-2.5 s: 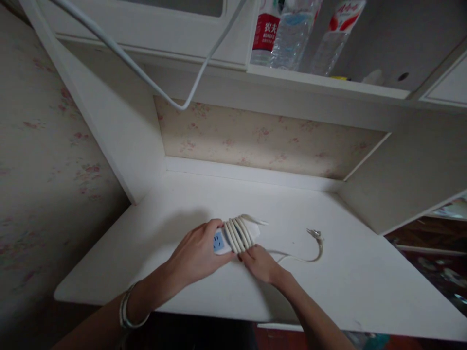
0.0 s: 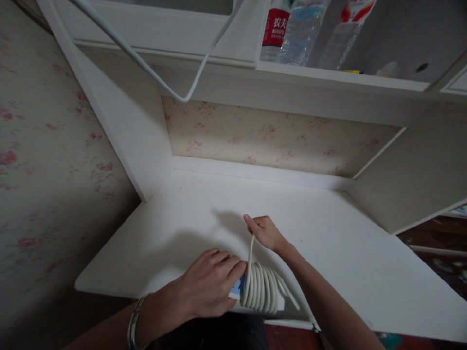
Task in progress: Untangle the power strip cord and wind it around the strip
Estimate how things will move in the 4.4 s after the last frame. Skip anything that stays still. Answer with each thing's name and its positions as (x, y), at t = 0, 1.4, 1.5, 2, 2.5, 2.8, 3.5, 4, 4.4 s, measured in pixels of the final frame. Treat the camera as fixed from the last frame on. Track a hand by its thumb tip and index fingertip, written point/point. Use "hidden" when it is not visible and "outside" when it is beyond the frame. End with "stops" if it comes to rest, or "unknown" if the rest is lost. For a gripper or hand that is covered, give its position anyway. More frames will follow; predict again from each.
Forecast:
white power strip with blue sockets and cord: (252, 290) (245, 252) (246, 252) (249, 259) (245, 256) (243, 250) (253, 244) (272, 232) (294, 222)
left hand: (234, 296)/(243, 272) (235, 264)/(236, 252) (236, 267)/(238, 255) (233, 276)/(238, 265) (232, 272)/(237, 264) (233, 266)/(239, 259) (254, 274)/(244, 261) (259, 279)/(256, 263) (250, 282)/(250, 286)
right hand: (245, 218)/(253, 238) (239, 266)/(245, 277) (239, 261)/(244, 273) (238, 266)/(243, 266) (237, 260)/(239, 262) (241, 260)/(239, 255) (249, 264)/(255, 252) (281, 239)/(278, 230) unknown

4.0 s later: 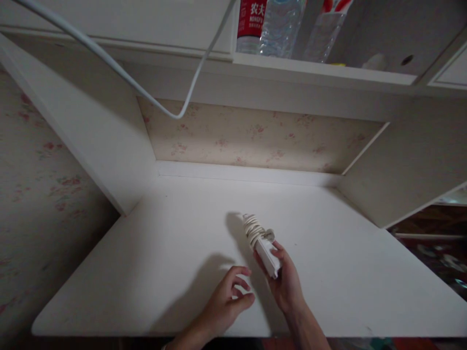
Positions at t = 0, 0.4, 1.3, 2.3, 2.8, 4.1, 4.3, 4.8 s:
white power strip with blue sockets and cord: (262, 246) (287, 228) (313, 210) (298, 206) stops
left hand: (251, 299)/(249, 279) (243, 302)/(243, 306) (242, 299)/(244, 303) (218, 225)/(215, 234) (221, 226)/(216, 236) stops

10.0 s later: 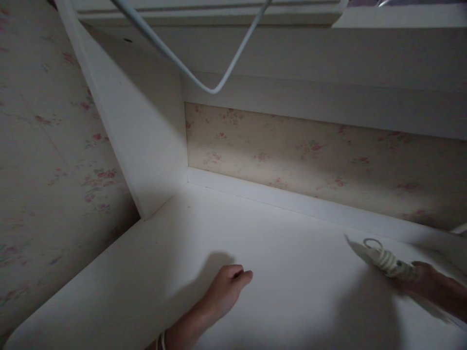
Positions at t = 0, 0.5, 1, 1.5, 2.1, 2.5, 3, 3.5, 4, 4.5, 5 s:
white power strip with blue sockets and cord: hidden (339, 297) (245, 287) (257, 310) (255, 334) (255, 317) (258, 315) (269, 336) (249, 301) (259, 317) (247, 288)
left hand: (251, 273)/(237, 284) (265, 302)/(258, 311) (260, 303)/(261, 268) (254, 290)/(257, 277) (252, 303)/(257, 300) (247, 287)/(258, 294) (240, 284)/(254, 300) (250, 304)/(263, 311) (237, 268)/(248, 276) (238, 285)/(251, 300) (236, 265)/(243, 269)

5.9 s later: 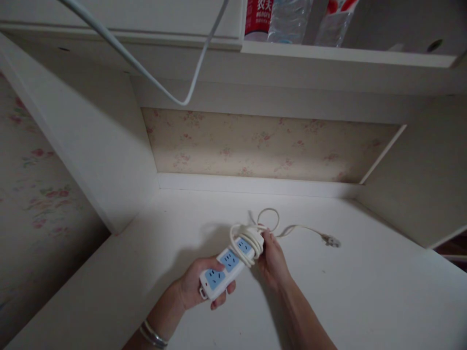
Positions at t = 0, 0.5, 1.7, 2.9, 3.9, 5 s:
white power strip with blue sockets and cord: (230, 261) (218, 244) (228, 251) (235, 275) (201, 231) (139, 227)
left hand: (223, 267)/(236, 273) (218, 247)/(225, 248) (225, 256)/(234, 255) (226, 285)/(243, 276) (199, 239)/(206, 239) (143, 231)/(145, 228)
right hand: (265, 228)/(260, 229) (266, 229)/(264, 230) (274, 228)/(266, 229) (268, 229)/(264, 231) (287, 229)/(287, 230) unknown

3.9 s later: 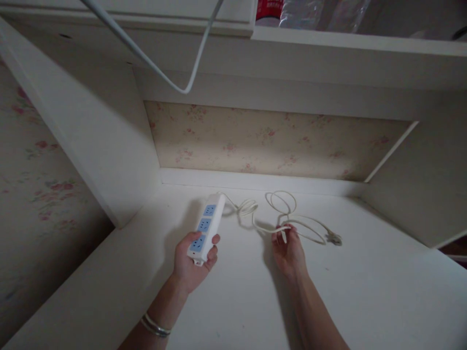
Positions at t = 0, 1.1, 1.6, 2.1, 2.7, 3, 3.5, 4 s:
white power strip with blue sockets and cord: (204, 227) (142, 221) (148, 228) (146, 228) (141, 227) stops
left hand: (202, 234)/(209, 235) (146, 225)/(148, 222) unknown

